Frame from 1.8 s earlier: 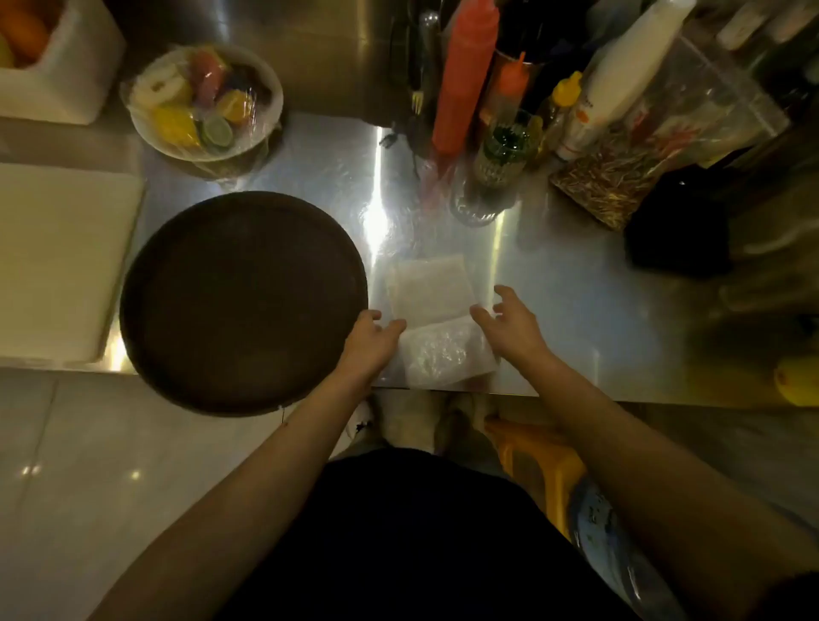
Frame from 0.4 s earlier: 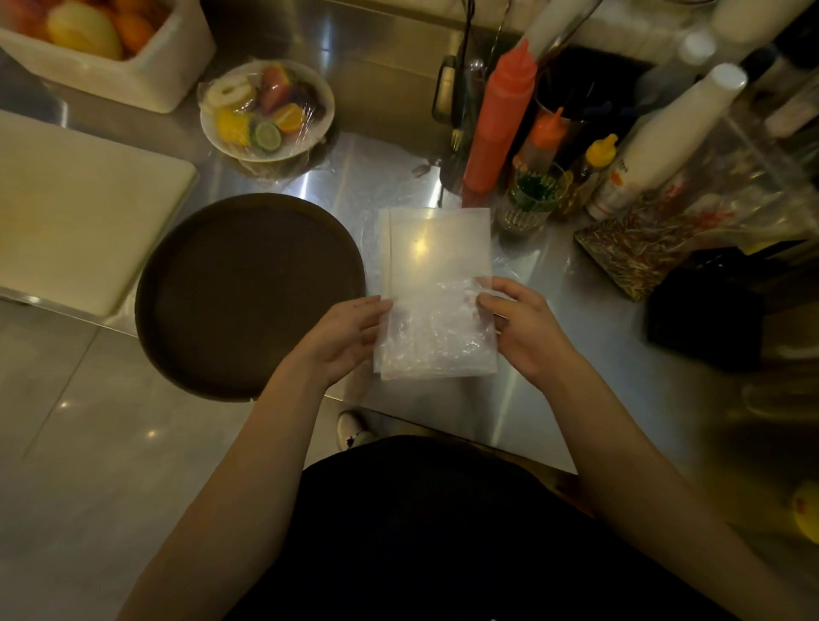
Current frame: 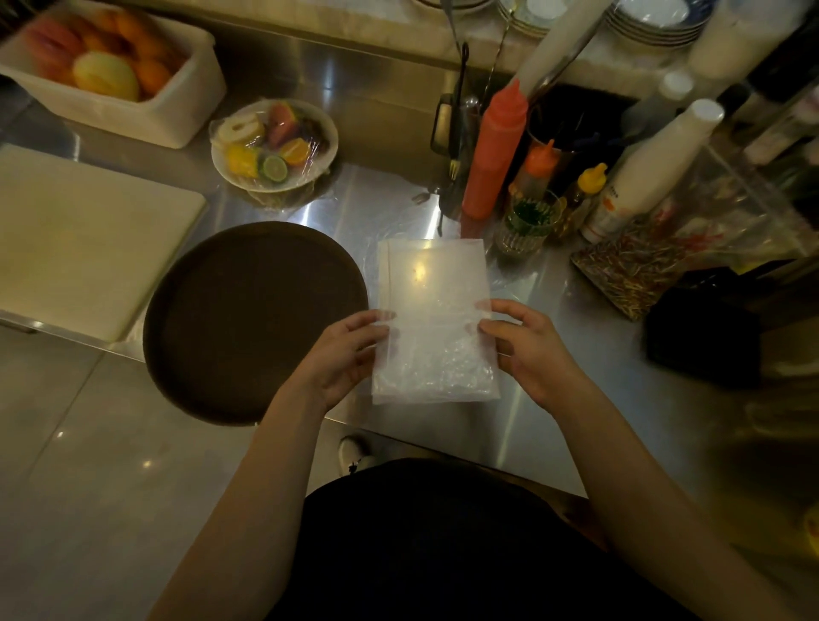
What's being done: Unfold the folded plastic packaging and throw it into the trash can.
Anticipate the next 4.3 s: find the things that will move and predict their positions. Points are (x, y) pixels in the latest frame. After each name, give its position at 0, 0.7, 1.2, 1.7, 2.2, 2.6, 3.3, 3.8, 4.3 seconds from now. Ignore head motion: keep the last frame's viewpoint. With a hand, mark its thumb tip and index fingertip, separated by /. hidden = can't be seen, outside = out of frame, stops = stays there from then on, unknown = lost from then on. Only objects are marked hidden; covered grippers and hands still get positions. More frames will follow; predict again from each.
clear plastic packaging: (435, 320) (427, 296) (434, 309) (436, 326) (441, 329) (443, 327) (445, 332) (449, 333) (432, 315)
left hand: (386, 330)/(396, 320) (378, 307)/(387, 285) (383, 300)/(390, 287) (375, 275)/(390, 293) (406, 322)/(410, 296) (411, 312)/(413, 290) (431, 291)/(430, 291) (418, 286)/(425, 287) (394, 269)/(404, 270)
right hand: (482, 325)/(474, 305) (485, 307)/(477, 285) (491, 296)/(487, 279) (494, 290)/(488, 285) (503, 268)/(487, 254) (475, 292)/(483, 282) (460, 289)/(458, 283) (468, 285)/(469, 279) (481, 284)/(478, 274)

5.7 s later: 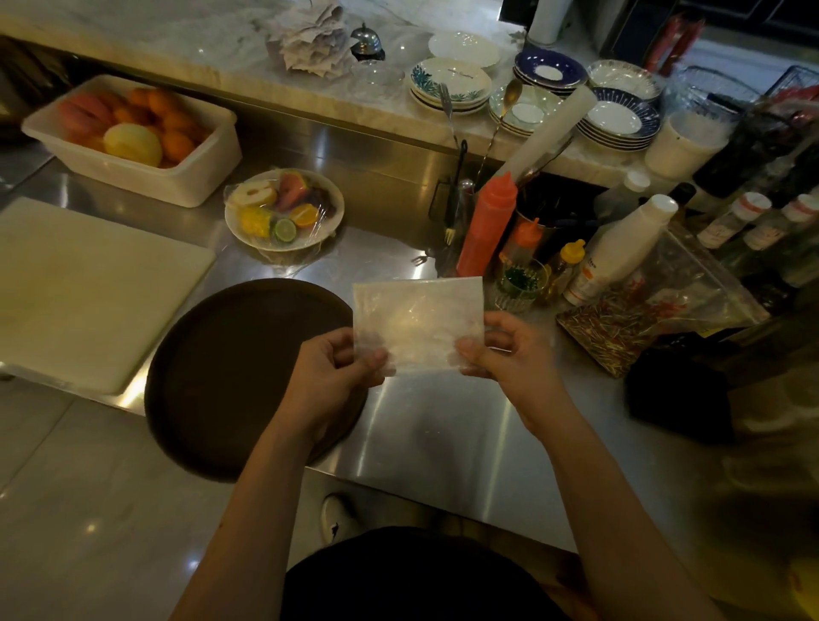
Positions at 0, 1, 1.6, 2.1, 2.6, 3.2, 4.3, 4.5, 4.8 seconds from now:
clear plastic packaging: (418, 325) (223, 431) outside outside outside outside outside stops
left hand: (373, 355)/(377, 339) (182, 542)/(174, 518) outside unknown
right hand: (456, 340)/(458, 319) (270, 442)/(252, 398) outside unknown

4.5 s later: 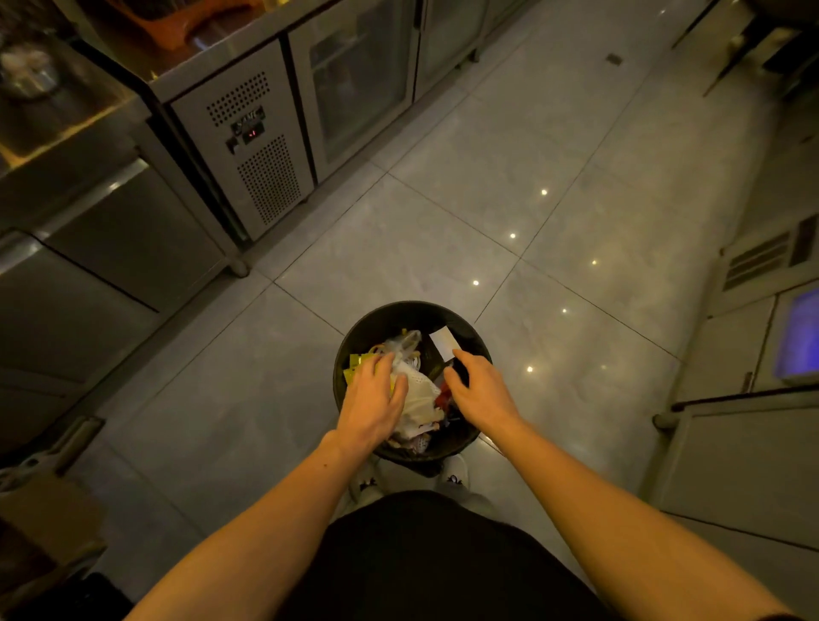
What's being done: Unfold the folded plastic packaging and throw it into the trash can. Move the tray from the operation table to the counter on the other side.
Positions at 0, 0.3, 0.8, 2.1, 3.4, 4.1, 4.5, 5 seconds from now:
left hand: (402, 372)/(391, 352) (423, 377)/(417, 355) (570, 440)/(566, 408) outside outside outside outside outside
right hand: (444, 366)/(451, 349) (472, 379)/(484, 356) (639, 491)/(662, 463) outside outside outside outside outside

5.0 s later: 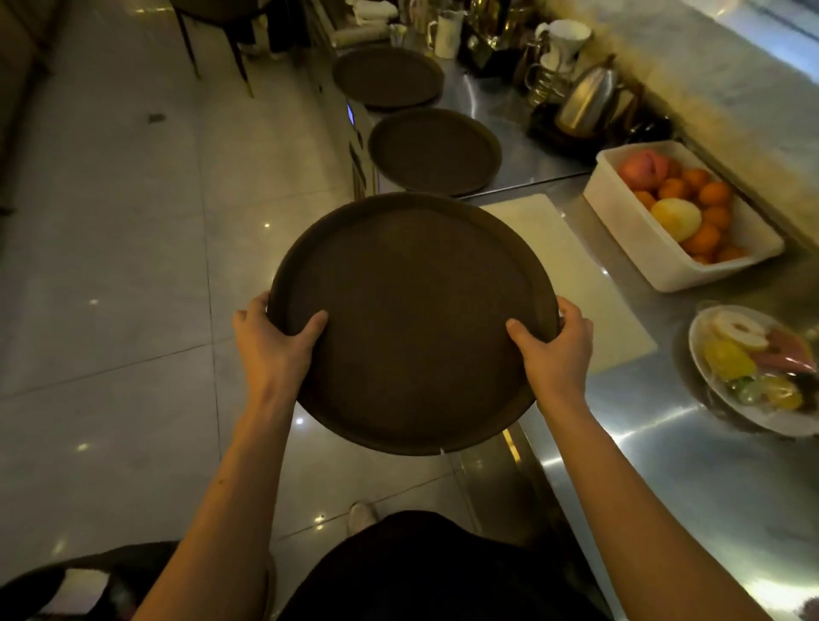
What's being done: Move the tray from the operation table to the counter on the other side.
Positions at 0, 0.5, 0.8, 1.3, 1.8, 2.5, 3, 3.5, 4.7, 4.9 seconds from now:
round dark brown tray: (413, 323) (381, 239) (402, 188) (420, 157) (413, 149) (433, 151) (433, 155) (433, 158) (445, 162) (445, 162)
left hand: (327, 309)/(274, 287) (309, 220)/(264, 204) (337, 167)/(301, 151) (369, 129)/(344, 116) (376, 118)/(365, 109) (395, 126)/(383, 117) (393, 132)/(382, 119) (392, 134)/(383, 121) (312, 63)/(306, 64) (297, 53)/(291, 54)
right hand: (512, 314)/(552, 293) (464, 234)/(499, 218) (473, 189)/(503, 179) (478, 160)/(508, 158) (453, 158)/(485, 164) (471, 160)/(498, 165) (468, 167)/(494, 171) (467, 173)/(494, 176) (370, 87)/(393, 82) (357, 77)/(380, 69)

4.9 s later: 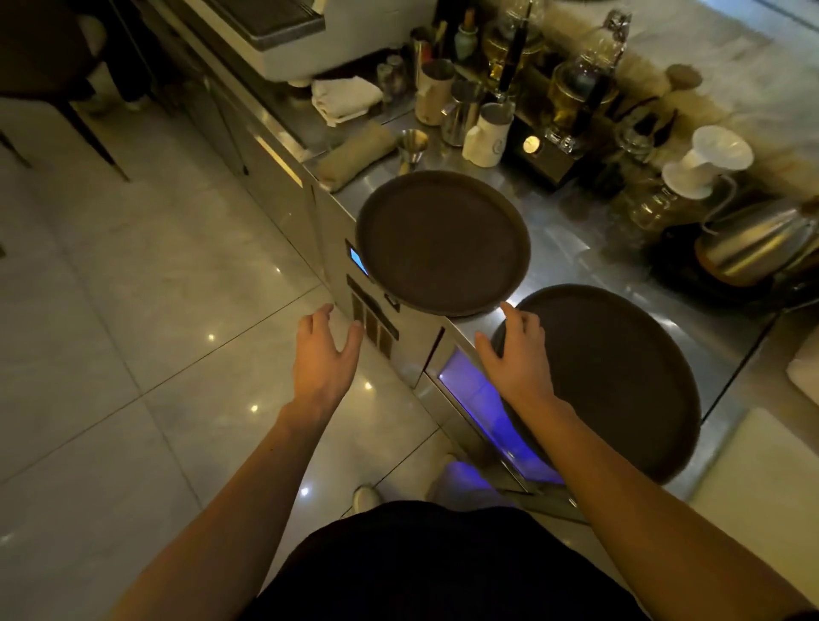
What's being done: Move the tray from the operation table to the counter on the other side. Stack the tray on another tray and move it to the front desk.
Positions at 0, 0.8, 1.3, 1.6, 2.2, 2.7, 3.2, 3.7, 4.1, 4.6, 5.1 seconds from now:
round dark brown tray: (443, 242) (443, 242) (437, 251) (432, 243) (463, 239) (543, 308) (598, 402) (582, 396) (583, 391) (580, 388) (578, 386)
left hand: (356, 318)/(328, 302) (389, 230)/(363, 220) (394, 235)/(358, 223) (395, 221)/(351, 201) (425, 206)/(388, 173) (505, 263)/(475, 213) (562, 360)/(525, 299) (552, 357)/(517, 303) (555, 349)/(524, 302) (552, 348)/(521, 304) (548, 348)/(518, 304)
right hand: (477, 333)/(502, 302) (499, 250)/(530, 232) (491, 257)/(526, 254) (486, 250)/(523, 247) (514, 267)/(568, 272) (592, 363)/(660, 384) (669, 472)/(730, 495) (644, 456)/(695, 482) (639, 444)/(685, 472) (637, 440)/(682, 466) (635, 442)/(680, 463)

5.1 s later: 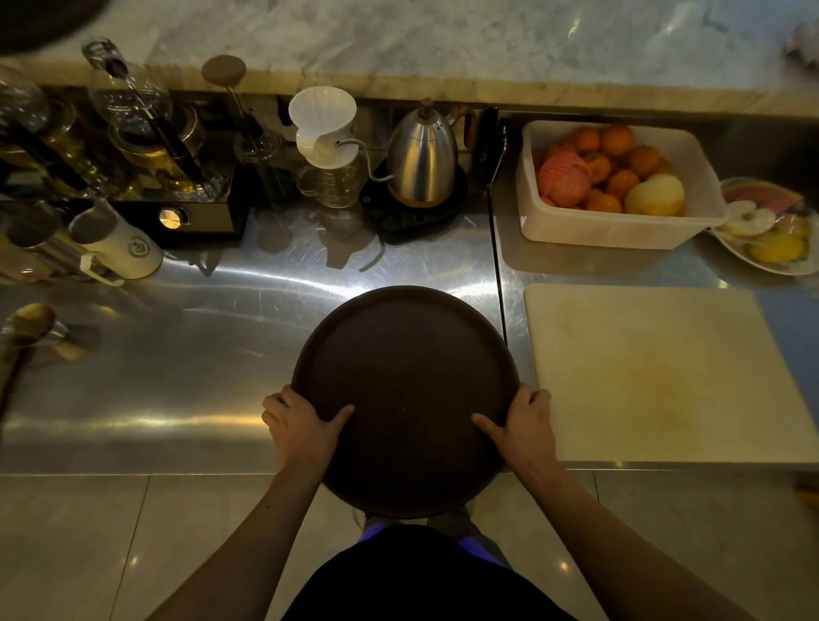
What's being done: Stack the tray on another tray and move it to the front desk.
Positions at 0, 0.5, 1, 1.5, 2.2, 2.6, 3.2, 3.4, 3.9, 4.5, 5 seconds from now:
round dark brown tray: (406, 402) (405, 401) (405, 402) (395, 386) (264, 222) (11, 1) outside outside outside outside outside
left hand: (350, 408)/(292, 393) (350, 408)/(294, 391) (349, 406)/(295, 395) (333, 379)/(279, 369) (125, 238)/(15, 224) outside outside outside outside outside outside
right hand: (474, 417)/(514, 396) (472, 416)/(511, 389) (478, 405)/(507, 396) (478, 385)/(509, 375) (417, 181)/(461, 142) outside outside outside outside outside outside

